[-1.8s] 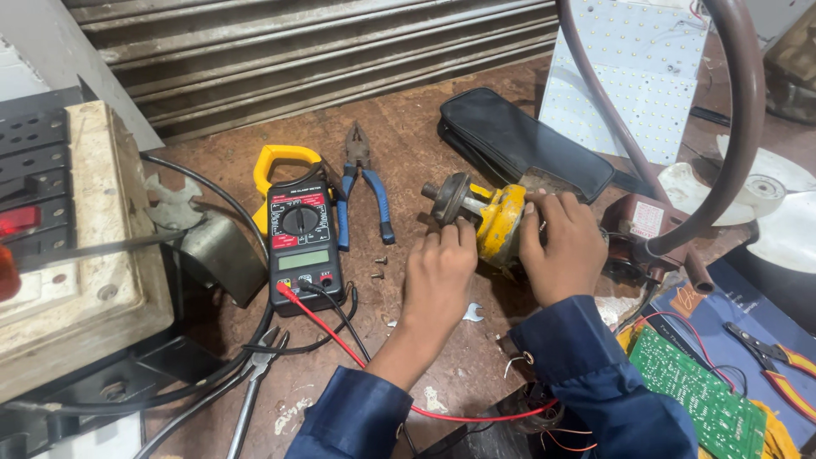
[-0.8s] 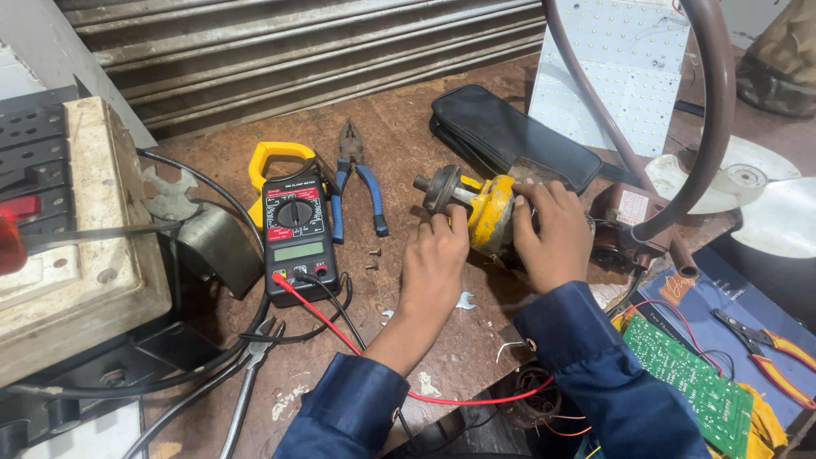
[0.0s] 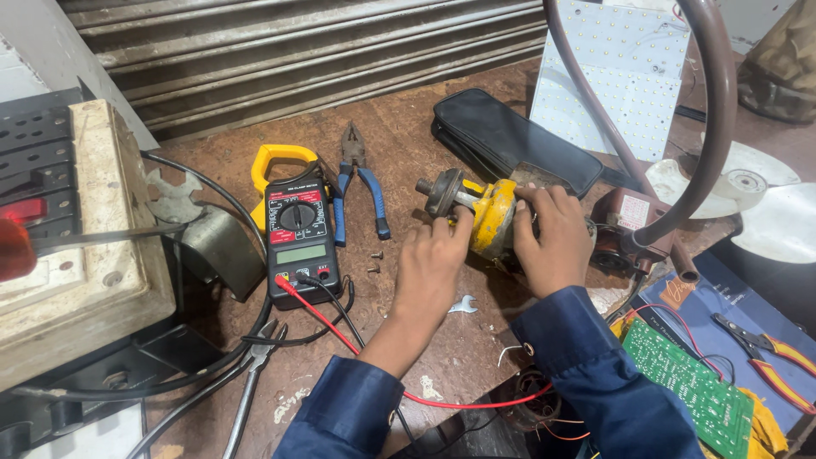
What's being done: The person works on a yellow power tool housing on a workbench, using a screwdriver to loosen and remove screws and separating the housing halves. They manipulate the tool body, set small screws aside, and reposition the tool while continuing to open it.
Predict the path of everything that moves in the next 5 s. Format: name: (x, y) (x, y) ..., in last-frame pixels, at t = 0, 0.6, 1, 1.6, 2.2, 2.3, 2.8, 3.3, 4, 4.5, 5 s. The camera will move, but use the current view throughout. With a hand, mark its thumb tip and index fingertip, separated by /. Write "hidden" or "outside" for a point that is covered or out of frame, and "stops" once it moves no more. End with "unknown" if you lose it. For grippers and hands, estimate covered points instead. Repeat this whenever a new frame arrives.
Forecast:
left hand: (437, 253)/(453, 214) (435, 254)/(452, 214) (437, 248)/(450, 221) (461, 205)/(436, 220) (412, 213)/(400, 249) (398, 213)/(394, 249) (400, 173)/(405, 163) (403, 210)/(390, 247) (439, 238)/(455, 208) (436, 233)/(445, 217) (437, 232)/(446, 221)

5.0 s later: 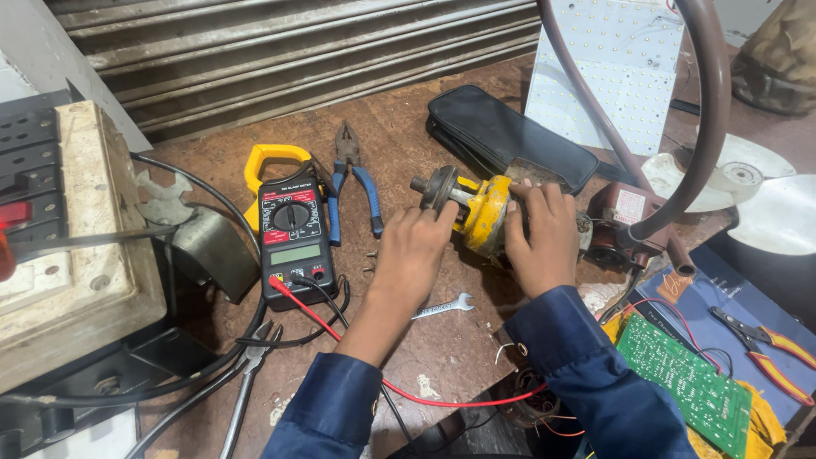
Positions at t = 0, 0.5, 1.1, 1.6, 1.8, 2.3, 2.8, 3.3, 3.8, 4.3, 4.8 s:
left hand: (434, 230)/(443, 219) (434, 232)/(444, 215) (437, 231)/(442, 218) (435, 225)/(442, 215) (438, 235)/(451, 209) (437, 235)/(449, 213) (440, 240)/(447, 219) (437, 234)/(448, 215) (442, 232)/(448, 213) (440, 236)/(448, 212) (439, 246)/(445, 218)

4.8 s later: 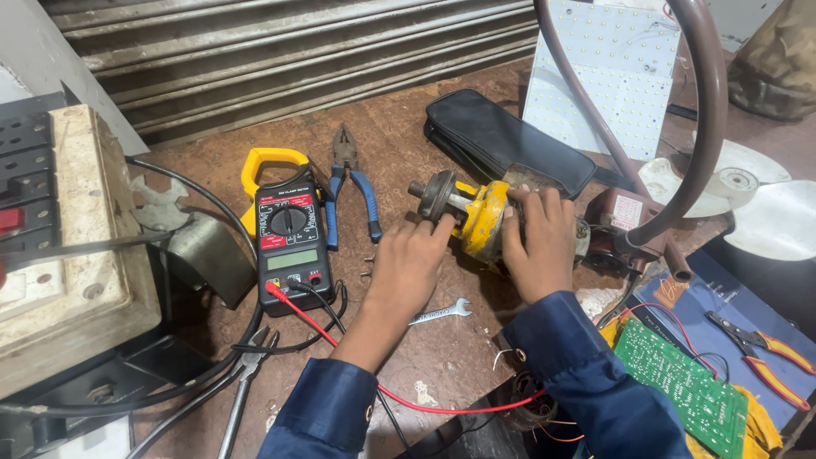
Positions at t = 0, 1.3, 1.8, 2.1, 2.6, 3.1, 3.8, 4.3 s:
left hand: (436, 249)/(442, 222) (432, 241)/(443, 221) (432, 243)/(445, 222) (440, 238)/(449, 226) (385, 248)/(383, 244) (404, 170)/(399, 183) (334, 195)/(348, 241) (380, 167)/(383, 184)
right hand: (510, 214)/(512, 193) (508, 215)/(512, 194) (512, 214)/(516, 194) (511, 212)/(518, 189) (477, 259)/(523, 164) (483, 260)/(514, 173) stops

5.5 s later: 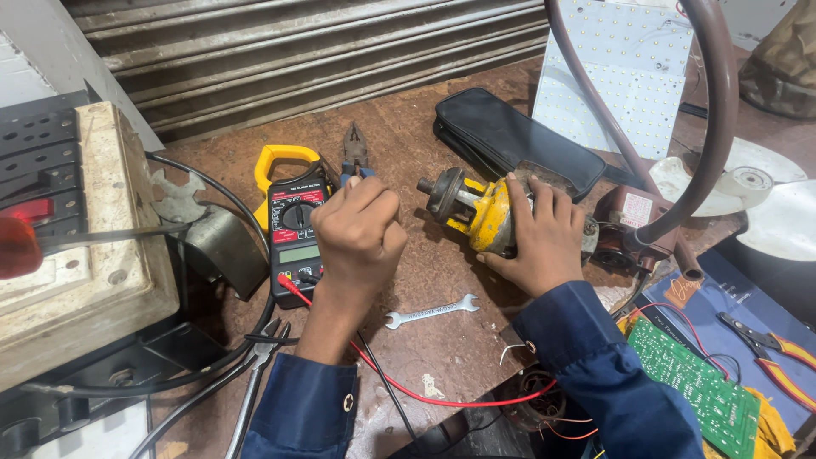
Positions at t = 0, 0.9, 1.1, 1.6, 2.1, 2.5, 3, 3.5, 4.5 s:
left hand: (382, 211)/(379, 218) (383, 211)/(380, 221) (376, 215)/(374, 223) (388, 196)/(405, 169) (415, 227)/(417, 202) (443, 227)/(425, 175) (450, 238)/(439, 174) (461, 244)/(438, 192) (473, 240)/(443, 187)
right hand: (484, 260)/(513, 176) (487, 261)/(516, 175) (486, 261)/(515, 175) (485, 261)/(514, 176) (470, 251)/(500, 174) (482, 269)/(504, 177) (503, 272)/(511, 179) (506, 279)/(533, 172) (491, 277)/(546, 193)

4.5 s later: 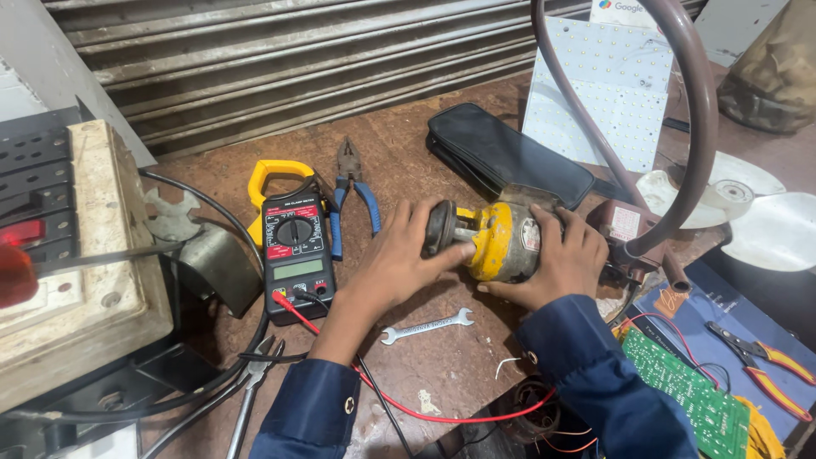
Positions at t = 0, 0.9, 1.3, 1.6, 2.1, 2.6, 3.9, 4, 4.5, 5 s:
yellow and grey motor tool body: (507, 240) (511, 257) (511, 242) (513, 243) (513, 254) (505, 238) (493, 228) (495, 227) stops
left hand: (466, 253)/(435, 200) (464, 259)/(425, 201) (454, 281)/(445, 193) (441, 269)/(439, 199) (441, 281)/(430, 208) (444, 278)/(412, 217) (394, 337)/(399, 310) (389, 332)/(396, 314) (393, 328)/(398, 311) (432, 258)/(435, 173)
right hand: (484, 289)/(537, 205) (492, 284)/(561, 205) (501, 249)/(560, 183) (512, 237)/(551, 183) (511, 236)/(550, 191) (516, 225)/(527, 189) (489, 232)/(532, 188) (486, 240)/(531, 188) (494, 273)/(531, 188) (500, 267)/(537, 191)

